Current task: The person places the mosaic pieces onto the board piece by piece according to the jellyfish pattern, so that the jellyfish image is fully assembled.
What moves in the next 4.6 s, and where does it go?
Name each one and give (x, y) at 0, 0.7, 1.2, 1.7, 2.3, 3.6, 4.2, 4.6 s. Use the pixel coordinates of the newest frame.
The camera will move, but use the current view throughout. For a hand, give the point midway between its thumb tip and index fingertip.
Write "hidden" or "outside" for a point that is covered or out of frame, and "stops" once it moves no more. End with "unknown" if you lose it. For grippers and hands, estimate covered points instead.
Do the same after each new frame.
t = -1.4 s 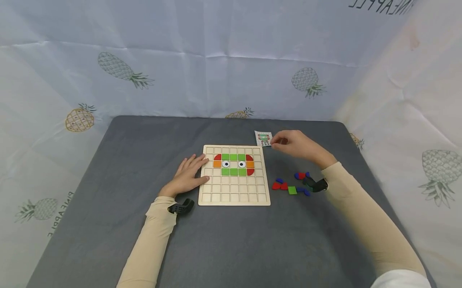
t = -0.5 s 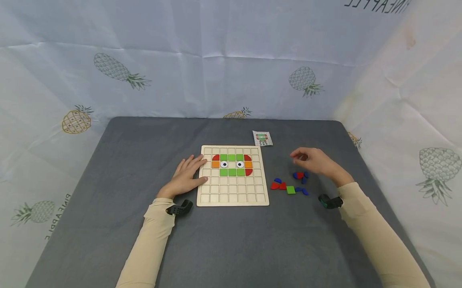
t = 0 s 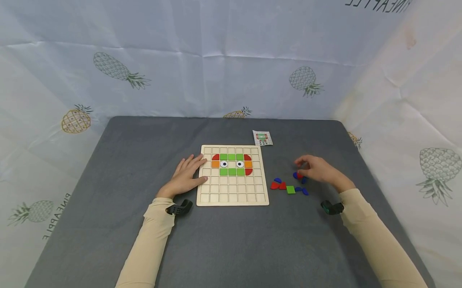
red quarter-circle tile: (300, 176) (299, 174) (300, 168) (291, 162) (265, 151) (220, 162) (215, 170) (215, 171)
right hand: (298, 170) (300, 177) (300, 172) (292, 163) (268, 150) (222, 160) (216, 169) (217, 171)

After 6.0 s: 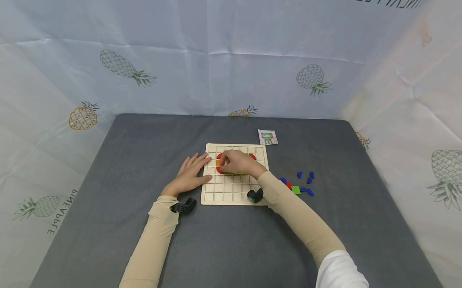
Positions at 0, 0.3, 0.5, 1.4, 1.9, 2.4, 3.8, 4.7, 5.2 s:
right hand: (220, 168) (226, 160) (233, 155) (241, 151) (219, 160) (221, 159) (284, 164) (284, 181) (284, 181)

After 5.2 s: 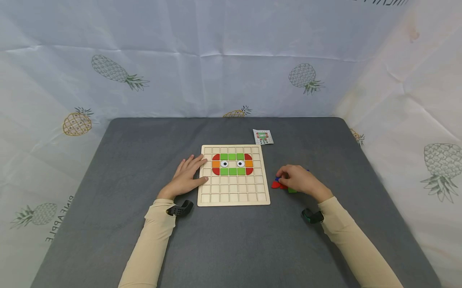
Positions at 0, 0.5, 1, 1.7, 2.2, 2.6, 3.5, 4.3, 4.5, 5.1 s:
green square tile: (292, 190) (291, 187) (289, 178) (259, 161) (240, 164) (234, 174) (233, 180) stops
right hand: (280, 180) (291, 189) (293, 183) (260, 162) (241, 163) (233, 173) (231, 179) (230, 176) (231, 174) (233, 168)

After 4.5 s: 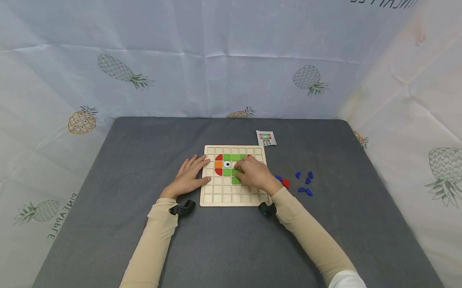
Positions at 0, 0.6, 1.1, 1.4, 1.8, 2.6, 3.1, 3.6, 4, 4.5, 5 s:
red quarter-circle tile: (286, 183) (286, 183) (286, 183) (286, 183) (286, 183) (287, 179) (286, 173) (277, 166) (270, 164) (259, 167) (251, 173)
right hand: (234, 174) (236, 169) (264, 163) (281, 171) (286, 180) (286, 183) (286, 176) (277, 167) (270, 165) (260, 168) (251, 174)

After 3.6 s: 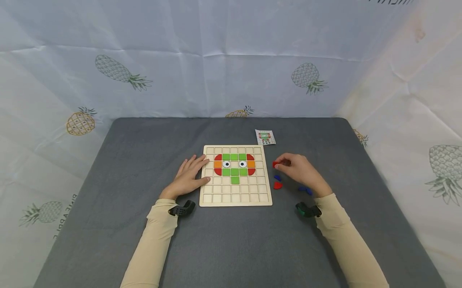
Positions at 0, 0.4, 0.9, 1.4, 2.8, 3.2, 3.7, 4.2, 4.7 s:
red quarter-circle tile: (276, 165) (269, 163) (257, 167) (250, 172) (243, 180) stops
red quarter-circle tile: (278, 186) (278, 186) (278, 186) (278, 186) hidden hidden (277, 185) (274, 172) (274, 171)
right hand: (276, 166) (269, 165) (259, 167) (250, 173) (243, 182) (252, 175) (275, 184) (273, 176) (275, 175)

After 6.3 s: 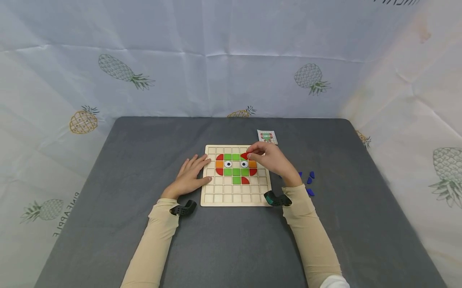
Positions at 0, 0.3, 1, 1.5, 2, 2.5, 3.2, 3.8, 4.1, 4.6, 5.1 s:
red quarter-circle tile: (245, 156) (237, 161) (229, 170) (227, 177) stops
right hand: (247, 156) (239, 161) (229, 171) (226, 177) (226, 180) (227, 181) (226, 181) (247, 163) (257, 157) (281, 165) (281, 173)

